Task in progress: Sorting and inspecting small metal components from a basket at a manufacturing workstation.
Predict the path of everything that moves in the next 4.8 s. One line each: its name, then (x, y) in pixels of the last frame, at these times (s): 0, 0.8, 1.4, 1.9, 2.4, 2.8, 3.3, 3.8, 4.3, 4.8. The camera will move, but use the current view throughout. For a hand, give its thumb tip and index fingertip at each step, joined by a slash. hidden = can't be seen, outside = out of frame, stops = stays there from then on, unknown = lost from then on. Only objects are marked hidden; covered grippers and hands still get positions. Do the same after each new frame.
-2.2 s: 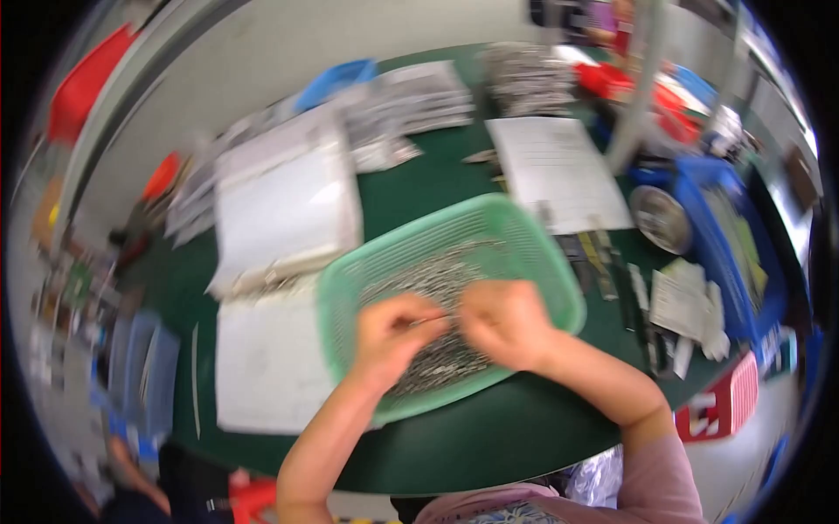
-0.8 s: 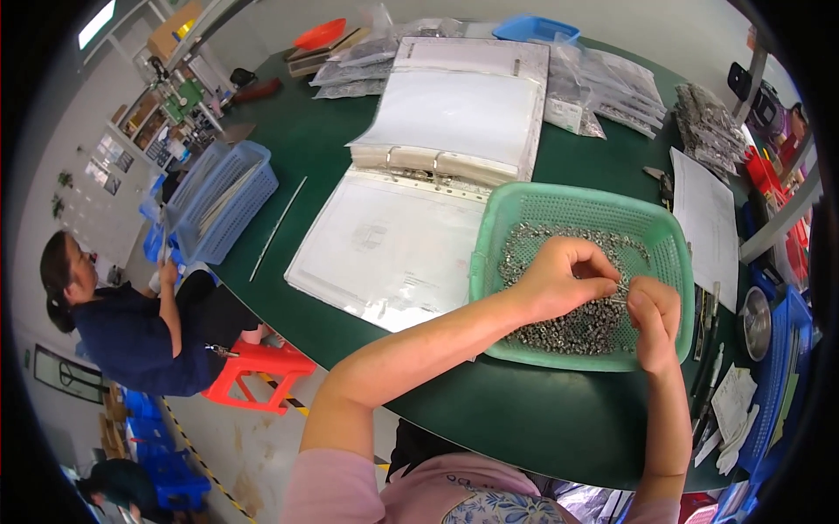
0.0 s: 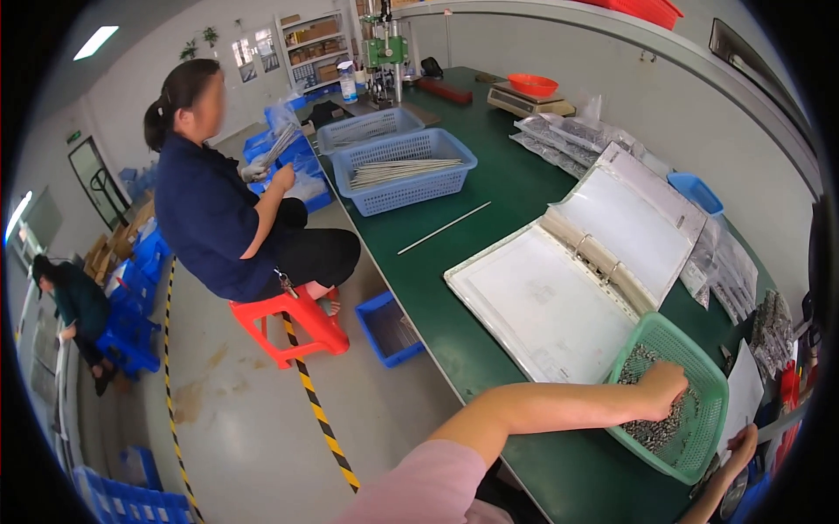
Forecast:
thin metal pin gauge: hidden (725, 431) (704, 392) (696, 404) (692, 407) (693, 404) (697, 402) (692, 403) (690, 412) (700, 410)
small metal nut: hidden hidden (663, 415) (683, 399) (685, 401) (686, 399) (690, 392) (687, 397) (689, 407) (700, 405)
left hand: (668, 402)/(673, 397) (641, 439)/(666, 423) (658, 412)/(662, 410) (677, 405)/(685, 396) (681, 403)/(685, 397) (684, 400)/(688, 395) (690, 390)/(694, 386) (687, 397)/(690, 391) (685, 409)/(688, 402) (695, 406)/(696, 398)
right hand: (754, 427)/(741, 441) (729, 436)/(713, 445) (709, 401)/(694, 413) (700, 411)/(693, 422) (695, 416)/(691, 423) (693, 414)/(693, 419) (698, 413)/(700, 417) (690, 413)/(695, 417) (694, 418)/(691, 423) (703, 415)/(696, 424)

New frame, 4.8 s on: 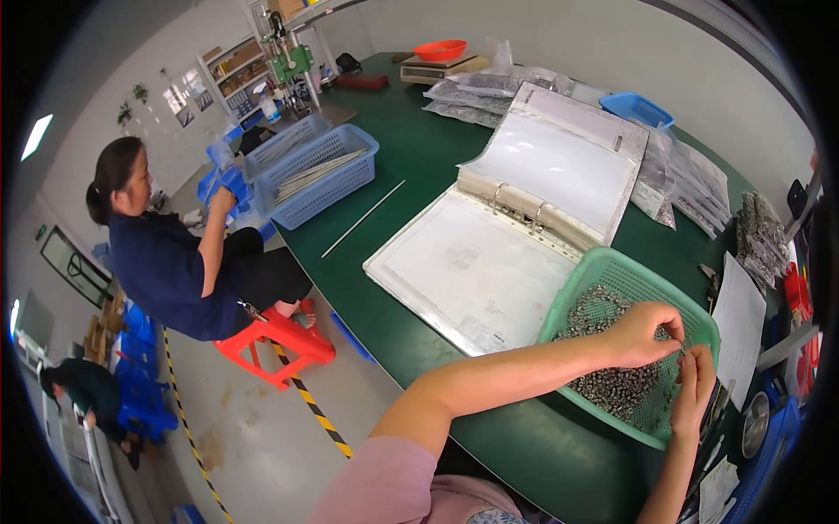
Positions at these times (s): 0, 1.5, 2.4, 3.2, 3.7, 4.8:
small metal nut: (680, 345) (680, 349) (660, 344) hidden hidden hidden
left hand: (674, 347)/(674, 338) (673, 351)/(678, 344) (654, 344)/(662, 336) (676, 351)/(677, 345) (677, 355)/(679, 348) (622, 381)/(627, 379)
right hand: (687, 355)/(683, 366) (695, 361)/(682, 390) (677, 358)/(671, 379) (701, 357)/(689, 379) (703, 358)/(690, 384) (686, 354)/(674, 371)

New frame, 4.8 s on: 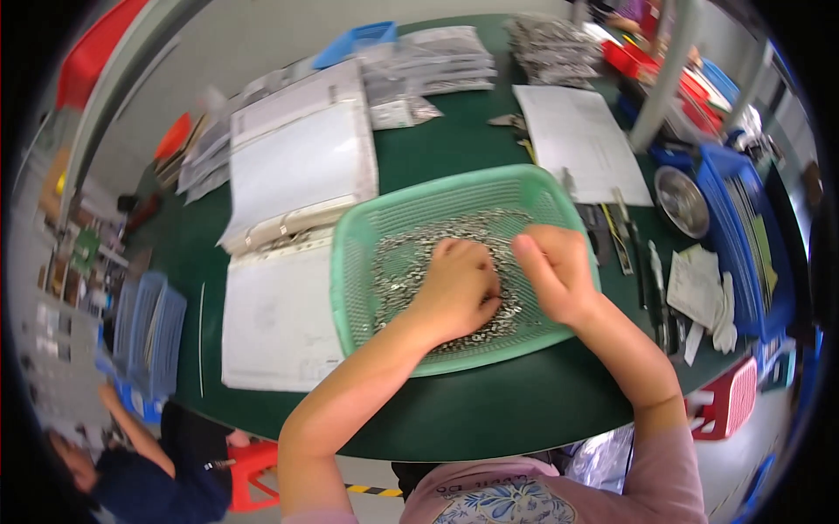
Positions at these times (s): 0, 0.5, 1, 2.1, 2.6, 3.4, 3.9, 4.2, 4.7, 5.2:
thin metal pin gauge: hidden (499, 252) (499, 245) (492, 253) (497, 255) (530, 237) (530, 237) (536, 229) (547, 217) (547, 228)
small metal nut: hidden hidden hidden (479, 252) (485, 253) (520, 236) hidden hidden hidden hidden
left hand: (493, 299)/(497, 294) (435, 233)/(429, 221) (485, 293)/(488, 286) (476, 259)/(477, 245) (478, 258)/(479, 243) (514, 241)/(511, 235) (526, 246)/(522, 238) (503, 260)/(501, 252) (513, 297)/(507, 289) (517, 276)/(515, 271)
right hand: (522, 242)/(527, 264) (513, 255)/(528, 276) (513, 247)/(526, 270) (509, 253)/(518, 274) (511, 254)/(527, 276) (545, 233)/(563, 259) (547, 227)/(562, 253) (569, 203)/(577, 236) (563, 211)/(575, 241) (563, 224)/(579, 253)

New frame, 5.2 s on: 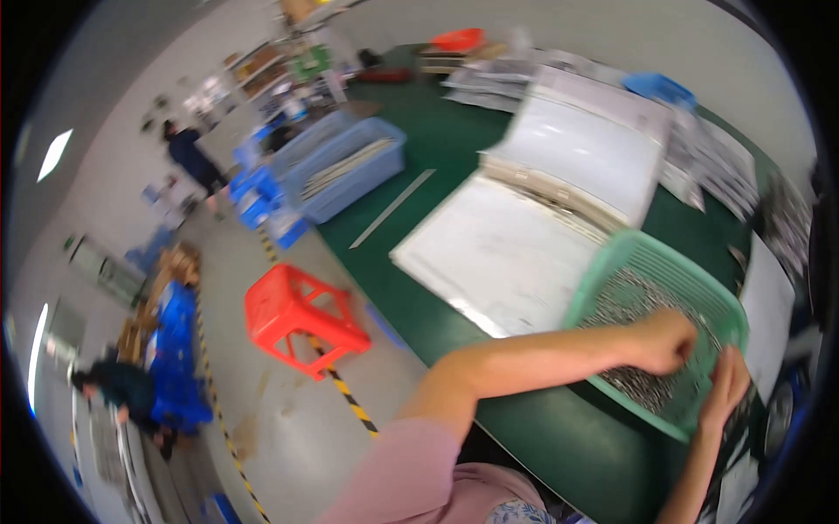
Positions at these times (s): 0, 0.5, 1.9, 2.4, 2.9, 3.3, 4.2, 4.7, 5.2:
thin metal pin gauge: (714, 341) (695, 334) (684, 330) (695, 328) (700, 335) (703, 339) (687, 332) stops
left hand: (674, 359)/(675, 355) (681, 329)/(686, 318) (672, 322)/(679, 314) (674, 322)/(680, 316) (669, 314)/(673, 302) (635, 386)/(640, 382) (675, 324)/(683, 314) (669, 331)/(675, 320) (666, 333)/(672, 324)
right hand: (725, 345)/(717, 374) (704, 339)/(694, 363) (687, 341)/(682, 352) (707, 339)/(690, 352) (715, 344)/(700, 370) (713, 342)/(702, 370) (695, 342)/(687, 364) stops

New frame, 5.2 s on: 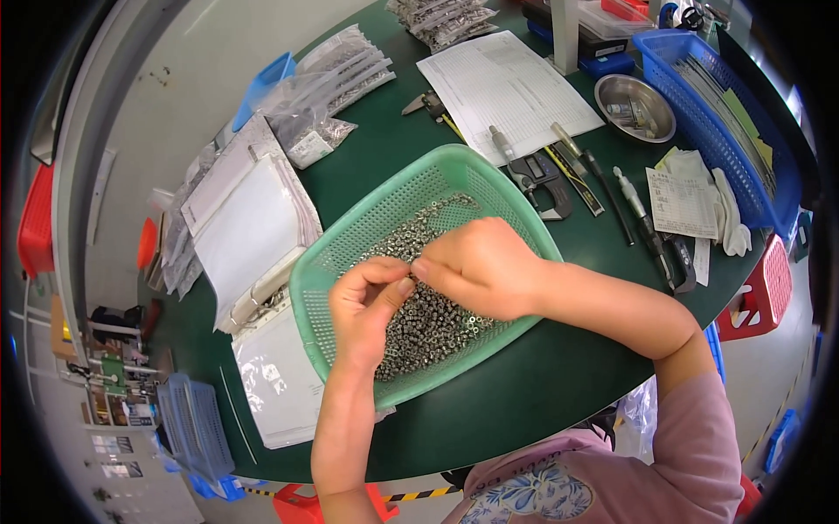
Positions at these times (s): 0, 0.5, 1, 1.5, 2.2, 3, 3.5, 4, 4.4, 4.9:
thin metal pin gauge: (412, 269) (407, 273) (399, 252) (403, 257) (407, 264) (404, 269) (405, 270) (412, 241) (407, 243) (413, 258)
left hand: (411, 283)/(403, 272) (412, 276)/(408, 266) (392, 276)/(386, 259) (454, 317)/(457, 302) (392, 272)/(393, 255) (394, 277)/(395, 260) (409, 275)/(406, 259) (427, 281)/(425, 274) (456, 294)/(457, 278) (415, 272)/(404, 251)
right hand: (423, 266)/(453, 274) (421, 266)/(450, 279) (419, 261)/(442, 269) (418, 264)/(447, 273) (422, 263)/(440, 273) (420, 271)/(446, 279) (420, 266)/(443, 277) (429, 236)/(453, 256) (424, 244)/(445, 258) (424, 257)/(451, 268)

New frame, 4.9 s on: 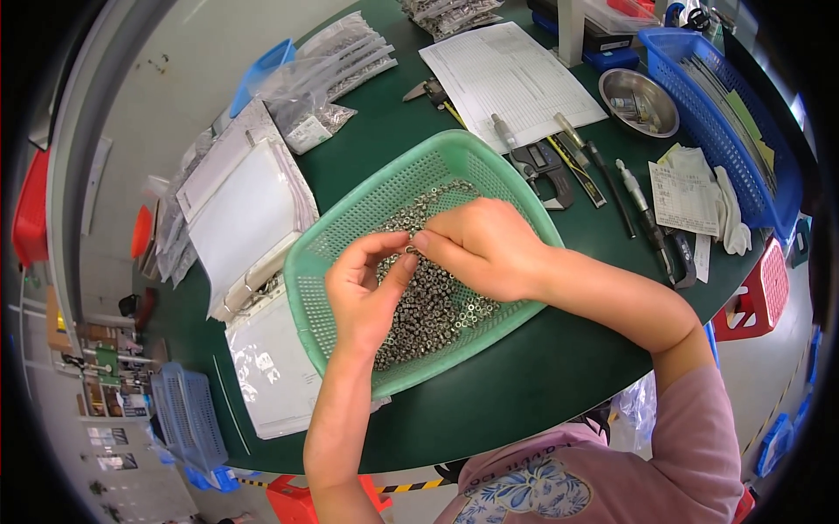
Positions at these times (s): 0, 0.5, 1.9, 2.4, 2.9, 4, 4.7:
thin metal pin gauge: (412, 245) (408, 249) (407, 253) (405, 260) (409, 228) (408, 242) (409, 255)
left hand: (412, 259)/(402, 238) (404, 263)/(397, 249) (400, 263)/(394, 249) (409, 264)/(403, 248) (421, 262)/(418, 247) (391, 252)/(390, 237) (403, 264)/(400, 250)
right hand: (423, 244)/(450, 256) (421, 245)/(449, 258) (421, 250)/(451, 263) (420, 251)/(447, 265) (429, 221)/(451, 243) (422, 233)/(451, 251) (423, 254)/(450, 264)

